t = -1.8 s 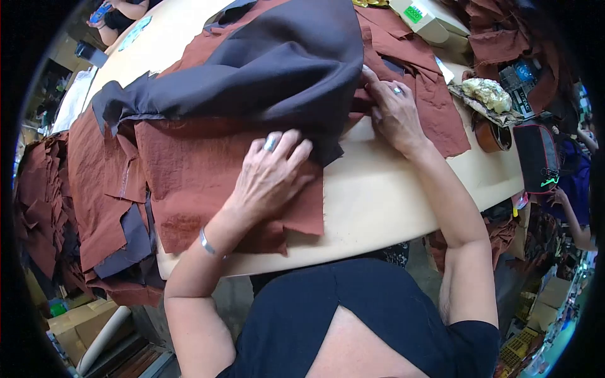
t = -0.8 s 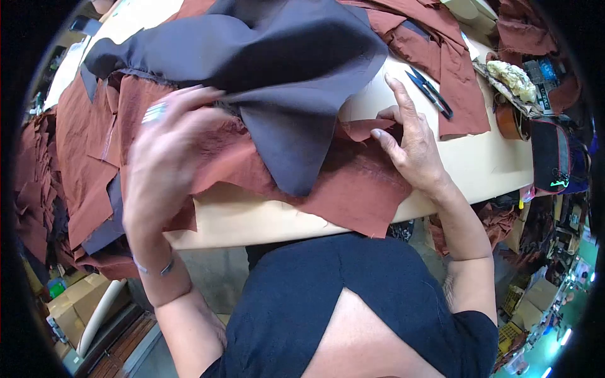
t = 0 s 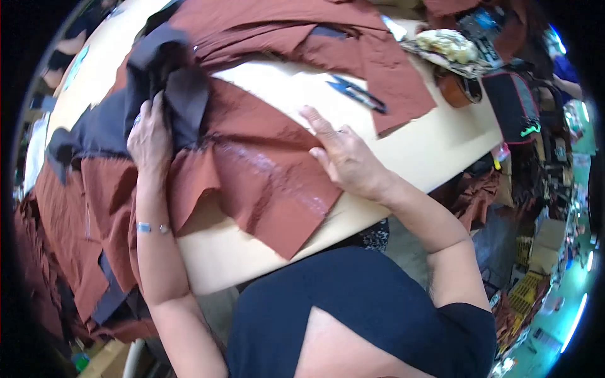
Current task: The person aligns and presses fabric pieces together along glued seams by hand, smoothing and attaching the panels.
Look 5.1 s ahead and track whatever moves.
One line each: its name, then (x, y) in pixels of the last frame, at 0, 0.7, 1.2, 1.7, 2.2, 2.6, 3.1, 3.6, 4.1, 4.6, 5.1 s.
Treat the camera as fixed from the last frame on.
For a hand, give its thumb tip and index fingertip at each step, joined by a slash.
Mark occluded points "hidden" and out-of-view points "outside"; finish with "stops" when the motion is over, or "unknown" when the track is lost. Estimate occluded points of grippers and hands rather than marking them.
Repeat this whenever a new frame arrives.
rust and navy fabric garment: (184, 156) (196, 161) (180, 163) (189, 161) (195, 160) (194, 160) (197, 159) stops
glue-caked board with yellowish lump: (447, 50) (453, 54) (451, 64) stops
left hand: (163, 110)/(160, 93) (243, 184)/(252, 170) (255, 176)/(254, 164) (284, 167)/(287, 152) (282, 168)/(283, 157) (283, 164)/(284, 153) (278, 164)/(279, 158) (292, 168)/(297, 164) (306, 169)/(309, 166) (297, 174)/(308, 169) (315, 176)/(324, 173)
right hand: (315, 152)/(304, 102) (455, 57)/(479, 33) (309, 125)/(293, 82) (299, 124)/(279, 90) (299, 122)/(281, 88) (300, 123)/(280, 91) (298, 121)/(280, 89) (295, 124)/(275, 95) (299, 125)/(276, 99) (300, 130)/(275, 104) (298, 131)/(272, 104)

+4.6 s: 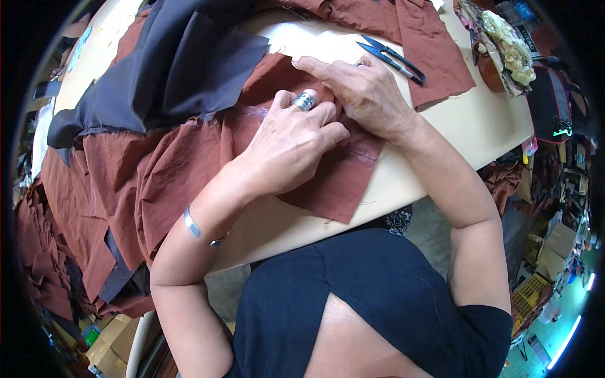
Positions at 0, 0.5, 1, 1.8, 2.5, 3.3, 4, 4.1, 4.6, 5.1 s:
rust and navy fabric garment: (206, 127) (208, 127) (211, 127) (203, 128) (202, 125) (199, 124) (193, 131) (194, 131) (189, 132) (183, 140)
left hand: (323, 144)/(335, 140) (343, 148)/(353, 145) (338, 153)/(356, 155) (289, 142)/(310, 129) (292, 127)/(297, 120) (266, 125)/(272, 120) (253, 134)/(262, 128) (250, 134)/(258, 126) (236, 136)/(249, 123) (212, 142)/(215, 131)
right hand: (328, 94)/(299, 62) (326, 95)/(296, 62) (322, 100)/(297, 67) (328, 91)/(297, 67) (335, 85)/(304, 62) (331, 85)/(303, 63) (331, 86)/(301, 64) (330, 86)/(302, 63) (332, 85)/(302, 64) (307, 88)/(278, 72)

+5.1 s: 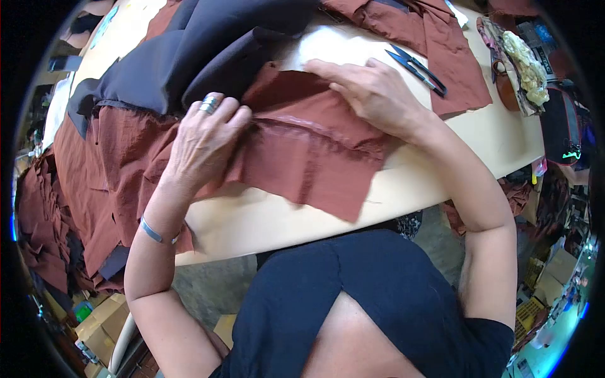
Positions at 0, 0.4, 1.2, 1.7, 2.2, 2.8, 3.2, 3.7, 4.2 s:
rust and navy fabric garment: (208, 121) (200, 134) (219, 133) stops
left hand: (236, 127)/(240, 116) (292, 175)/(304, 157) (352, 167)/(365, 148) (346, 178)/(367, 160) (347, 191)/(379, 176) (343, 177)/(354, 147) (343, 179)/(364, 152) (344, 172)/(361, 145) (336, 173)/(336, 144)
right hand: (335, 86)/(309, 67) (308, 78)/(282, 52) (366, 109)/(345, 66) (369, 102)/(345, 64) (369, 103)/(345, 69) (360, 99)/(336, 63) (362, 101)/(340, 70) (360, 99)/(334, 66) (348, 92)/(319, 54)

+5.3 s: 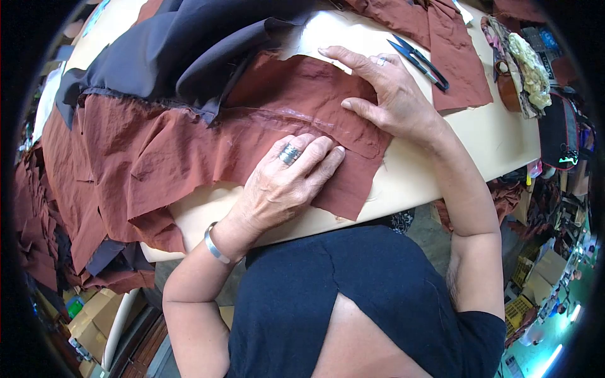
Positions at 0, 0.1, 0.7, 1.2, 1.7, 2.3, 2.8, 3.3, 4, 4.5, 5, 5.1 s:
left hand: (320, 174)/(339, 152) (319, 175)/(339, 152) (320, 178)/(333, 159) (323, 186)/(349, 171) (311, 182)/(332, 157) (314, 184)/(330, 165) (315, 184)/(337, 162) (300, 173)/(317, 147) (305, 177)/(318, 165) (296, 174)/(310, 145) (298, 166)/(309, 150) (297, 168)/(308, 150)
right hand: (352, 98)/(328, 53) (352, 99)/(326, 54) (352, 94)/(324, 54) (353, 93)/(324, 56) (345, 96)/(312, 51) (342, 91)/(310, 50) (367, 138)/(340, 64) (327, 81)/(291, 30) (334, 85)/(298, 40) (326, 86)/(291, 37) stops

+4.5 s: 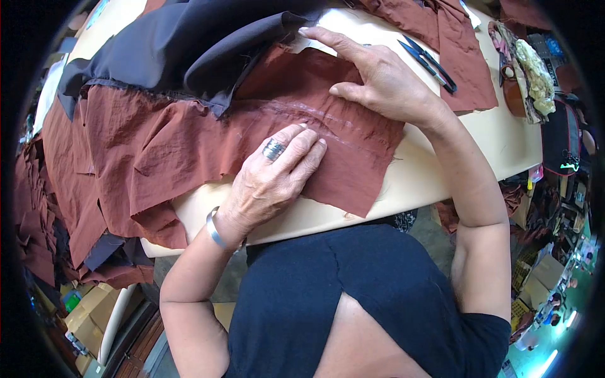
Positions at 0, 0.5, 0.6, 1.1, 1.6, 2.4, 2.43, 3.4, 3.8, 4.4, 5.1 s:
left hand: (304, 171)/(319, 142) (307, 163)/(318, 147) (305, 164)/(317, 147) (302, 169)/(321, 142) (299, 167)/(325, 135) (302, 161)/(319, 144) (302, 160)/(318, 144) (281, 157)/(280, 139) (277, 130)/(285, 101) (275, 116)/(283, 107) (294, 174)/(312, 149)
right hand: (337, 83)/(304, 32) (339, 85)/(300, 35) (340, 85)/(301, 33) (337, 82)/(303, 29) (342, 92)/(308, 32) (338, 85)/(306, 35) (337, 85)/(307, 35) (350, 96)/(314, 40) (344, 92)/(316, 33) (341, 91)/(312, 47) (335, 92)/(312, 32)

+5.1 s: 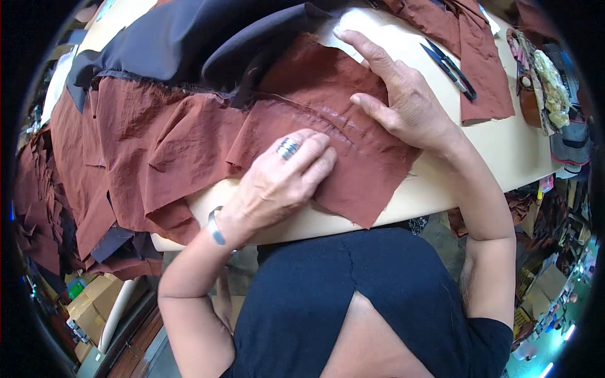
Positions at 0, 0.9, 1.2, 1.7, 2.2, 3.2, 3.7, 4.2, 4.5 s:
left hand: (315, 175)/(334, 151) (315, 168)/(330, 139) (317, 163)/(330, 143) (315, 171)/(342, 160) (311, 152)/(334, 118) (309, 155)/(335, 120) (301, 150)/(318, 114) (300, 148)/(335, 126) (287, 142)/(299, 116)
right hand: (359, 94)/(339, 31) (346, 91)/(320, 29) (344, 91)/(319, 25) (347, 92)/(320, 31) (345, 89)/(313, 26) (349, 92)/(315, 28) (336, 82)/(306, 16) (360, 133)/(331, 48) (384, 129)/(356, 40)

